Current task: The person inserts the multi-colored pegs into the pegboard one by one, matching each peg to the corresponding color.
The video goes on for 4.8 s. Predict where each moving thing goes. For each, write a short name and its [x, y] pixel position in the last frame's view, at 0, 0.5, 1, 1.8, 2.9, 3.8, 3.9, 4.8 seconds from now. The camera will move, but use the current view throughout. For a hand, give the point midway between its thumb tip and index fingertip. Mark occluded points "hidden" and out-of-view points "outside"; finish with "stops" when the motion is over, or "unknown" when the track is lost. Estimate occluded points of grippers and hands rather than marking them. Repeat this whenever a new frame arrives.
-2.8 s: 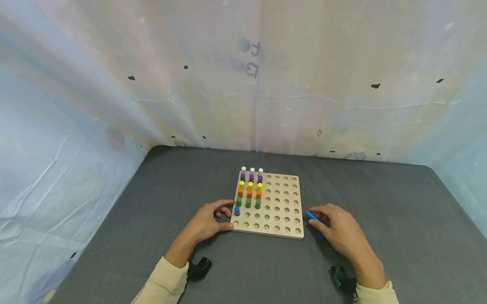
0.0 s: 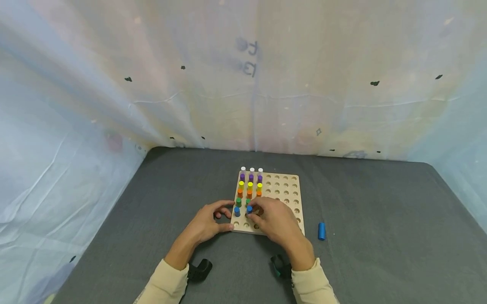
right hand: [244, 214] [243, 214] [243, 216] [285, 217] [318, 225] [319, 231] [318, 232] [319, 237]

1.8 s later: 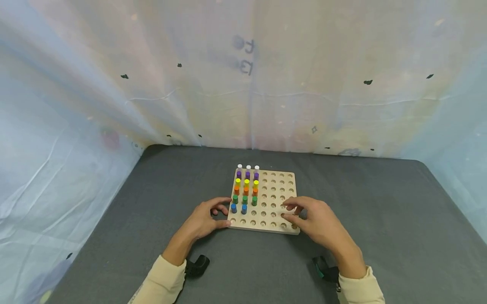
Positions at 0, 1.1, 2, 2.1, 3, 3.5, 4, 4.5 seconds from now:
right hand: [281, 213] [313, 221] [314, 227] [313, 228] [314, 232] [310, 236] [311, 228] [311, 224]

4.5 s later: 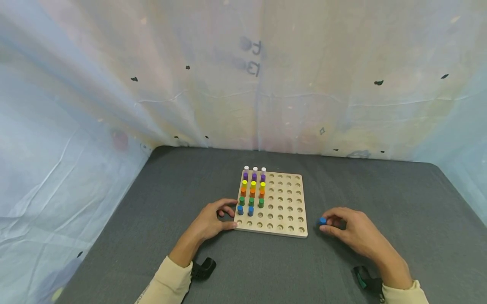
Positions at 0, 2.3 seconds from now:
blue cylindrical peg: [324, 222] [260, 211]
right hand: [319, 227] [256, 216]

